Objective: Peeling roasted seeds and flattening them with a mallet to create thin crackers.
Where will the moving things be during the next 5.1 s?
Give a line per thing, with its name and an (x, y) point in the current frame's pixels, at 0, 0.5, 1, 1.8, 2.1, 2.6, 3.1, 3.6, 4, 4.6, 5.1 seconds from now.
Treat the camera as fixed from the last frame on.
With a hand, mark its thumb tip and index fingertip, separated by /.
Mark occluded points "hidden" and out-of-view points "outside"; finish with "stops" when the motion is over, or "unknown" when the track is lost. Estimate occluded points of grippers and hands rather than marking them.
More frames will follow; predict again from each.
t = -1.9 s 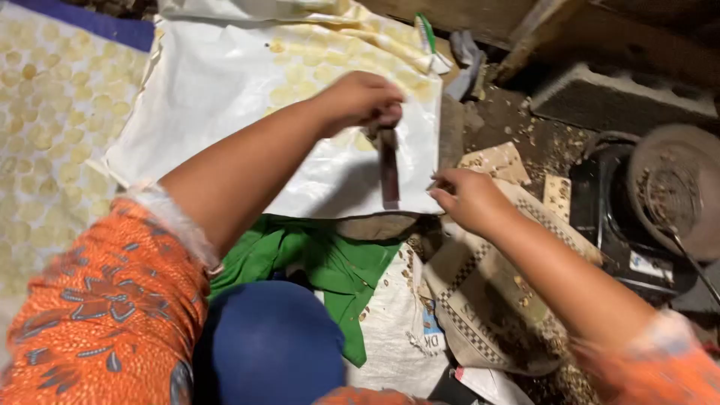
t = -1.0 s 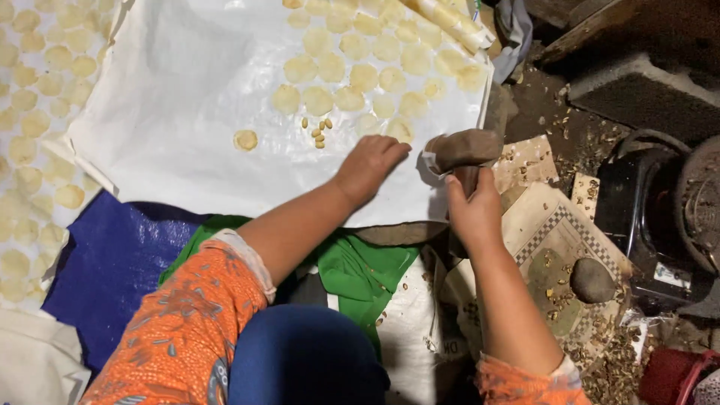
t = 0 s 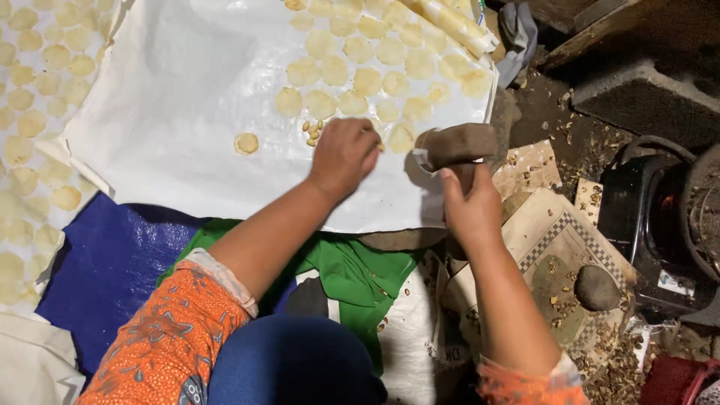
mallet with wooden handle: (459, 155) (432, 160) (441, 152) (413, 147) (406, 162) (405, 164) (423, 118) (422, 92) (364, 104) (379, 41) (350, 97)
left hand: (380, 148)/(376, 142) (331, 131)/(329, 113) (339, 125)/(337, 120) (331, 130)/(331, 120) (337, 131)/(331, 127) (352, 151)/(336, 108) (332, 127)/(335, 119) (352, 127)/(348, 90) (326, 147)/(328, 136) (332, 115)/(331, 110) (258, 172)/(240, 161)
right hand: (440, 172)/(462, 176) (421, 176)/(441, 177) (430, 171)/(456, 171) (404, 168)/(427, 169) (400, 182)/(423, 178) (402, 185)/(432, 168) (417, 140)/(443, 142) (420, 123)/(438, 122) (368, 129)/(392, 123) (392, 79)/(409, 79) (357, 121)/(381, 122)

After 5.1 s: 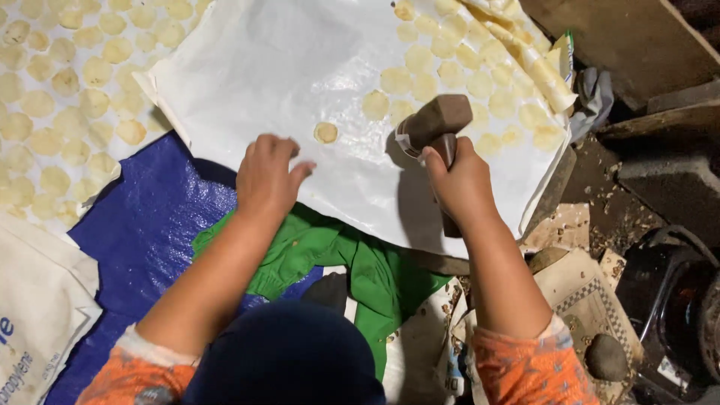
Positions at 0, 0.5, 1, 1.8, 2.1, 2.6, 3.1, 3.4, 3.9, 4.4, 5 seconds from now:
mallet with wooden handle: (438, 135) (429, 138) (436, 232) (433, 186) (491, 125) (397, 119) (474, 166) (472, 196) (460, 212) (648, 339) (666, 388)
white plastic sheet with crackers: (349, 101) (352, 104) (346, 104) (343, 99) (343, 99) (343, 99) (367, 114) (362, 136) (474, 153) stops
left hand: (309, 168)/(294, 153) (291, 186)/(290, 177) (289, 191)/(283, 184) (351, 141)/(364, 123) (376, 139)/(375, 109) (287, 134)/(284, 105) (368, 116)/(365, 71) (329, 126)/(328, 95) (287, 269)/(285, 255) (503, 328)/(509, 314) outside
right hand: (426, 152)/(446, 158) (417, 160)/(442, 158) (425, 250)/(450, 242) (423, 203)/(444, 198) (460, 149)/(483, 152) (390, 140)/(417, 143) (459, 186)/(475, 183) (457, 210)/(477, 205) (437, 222)/(471, 220) (597, 359)/(602, 352) outside

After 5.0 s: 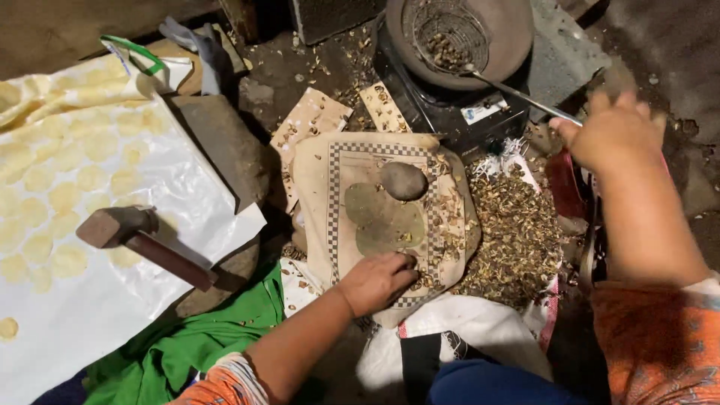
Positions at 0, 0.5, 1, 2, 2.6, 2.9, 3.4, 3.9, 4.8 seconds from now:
wire skimmer with long handle: (481, 77) (450, 85) (451, 82) (371, 64) (367, 63) (364, 68) (380, 71) (435, 90) (469, 79)
perforated metal spatula: (592, 171) (592, 171) (648, 168) (483, 13) (446, 53) (474, 18) (514, 38) (588, 179) (610, 178)
left hand: (406, 282)/(413, 272) (459, 162)/(471, 170) (446, 160)/(456, 165) (334, 183)/(354, 183) (327, 180)/(346, 181) (325, 182)/(346, 182) (342, 184)/(362, 185) (406, 180)/(418, 185) (362, 222)/(367, 201)
right hand: (556, 119)/(599, 99) (594, 229)/(601, 251) (602, 255)/(604, 255) (502, 115)/(504, 91) (476, 112)/(475, 99) (494, 116)/(496, 90) (515, 139)/(520, 126) (548, 236)/(588, 224) (508, 154)/(504, 134)

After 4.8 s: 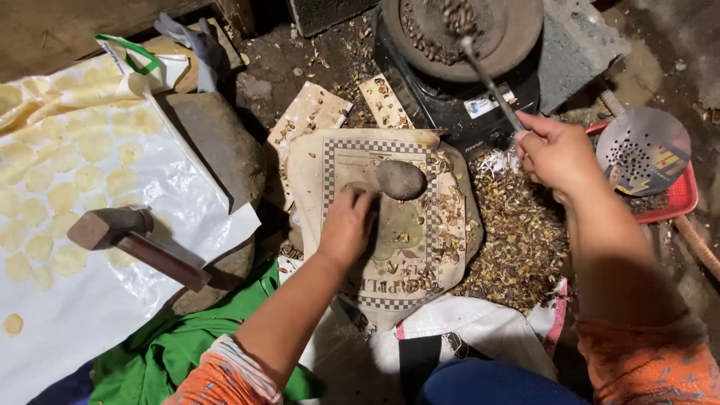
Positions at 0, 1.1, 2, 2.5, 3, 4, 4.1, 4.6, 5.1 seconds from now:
round grey stone: (401, 180) (401, 180) (433, 177) (418, 219) (403, 213) (382, 208) (382, 207) (398, 224) (401, 246)
wire skimmer with long handle: (475, 58) (493, 92) stops
left hand: (368, 213)/(372, 192) (359, 209)/(372, 200) (398, 230)/(400, 221) (396, 230)/(388, 221) (369, 222)/(365, 213) (357, 230)/(356, 218) (357, 230)/(355, 219) (355, 223)/(354, 214) (372, 223)/(369, 218)
right hand: (521, 138)/(517, 118) (455, 60)/(454, 53) (425, 201)/(426, 166) (417, 226)/(418, 200) (399, 218)/(404, 194) (379, 215)/(382, 188) (380, 216)/(383, 188) (389, 228)/(399, 203) (393, 247)/(404, 226)

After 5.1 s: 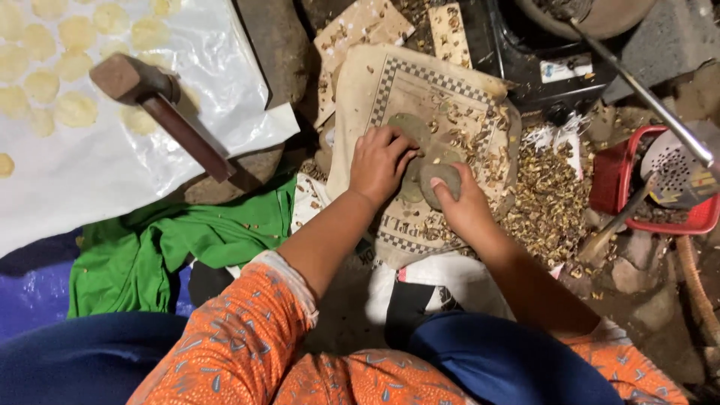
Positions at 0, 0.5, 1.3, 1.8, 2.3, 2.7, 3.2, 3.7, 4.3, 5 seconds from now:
round grey stone: (440, 183) (441, 150) (434, 144) (423, 141) (422, 133) (424, 153) (460, 135) (502, 115) stops
handful of peeled kernels: hidden hidden hidden hidden hidden hidden (426, 165) (426, 165) (426, 165) (387, 160)
left hand: (414, 154)/(412, 149) (401, 151)/(408, 138) (395, 158)/(392, 148) (394, 165)/(385, 129) (394, 163)/(395, 127) (391, 165)/(389, 129) (395, 165)/(386, 127) (400, 156)/(398, 145) (401, 168)/(407, 163) (390, 131)/(399, 144)
right hand: (431, 182)/(444, 167) (431, 163)/(442, 135) (428, 152)/(439, 126) (424, 152)/(432, 122) (418, 142)/(433, 120) (424, 164)/(431, 132) (430, 205)/(427, 184) (471, 157)/(456, 146) (455, 186)/(458, 181) (431, 170)/(435, 167)

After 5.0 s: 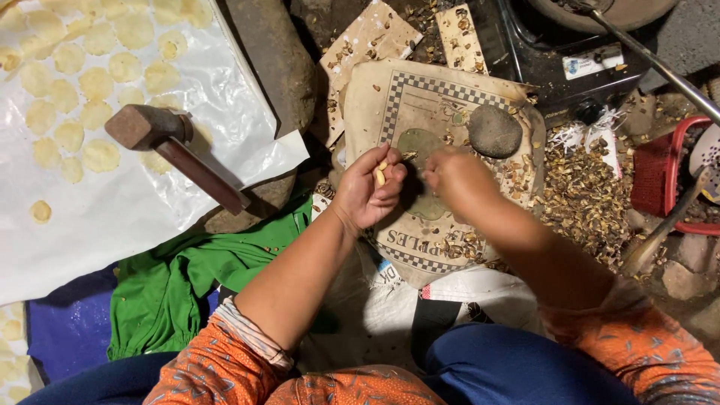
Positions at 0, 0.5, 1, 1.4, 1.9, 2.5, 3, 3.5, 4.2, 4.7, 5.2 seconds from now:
mallet with wooden handle: (171, 147) (171, 147) (171, 147) (171, 147) (241, 101) (224, 22) outside (185, 30) (178, 49) (223, 77) (173, 55)
handful of peeled kernels: (380, 173) (398, 183) (400, 165) hidden hidden hidden hidden hidden hidden hidden hidden
left hand: (381, 145)/(390, 157) (393, 160)/(409, 160) (402, 146)/(414, 152) (99, 15)/(132, 25) (234, 69)/(238, 65) (229, 75)/(220, 61) (262, 53)/(234, 12) (188, 84)/(166, 60) (241, 88)/(228, 84) (214, 91)/(209, 84) (222, 93)/(208, 68)
right hand: (427, 180)/(432, 176) (446, 188)/(444, 181) (410, 150)/(407, 129) (222, 155)/(236, 117) (277, 120)/(307, 110) (254, 44)/(294, 35) outside (230, 49)/(263, 55) (223, 77)/(262, 68) (257, 95)/(291, 77) (223, 78)/(261, 75)

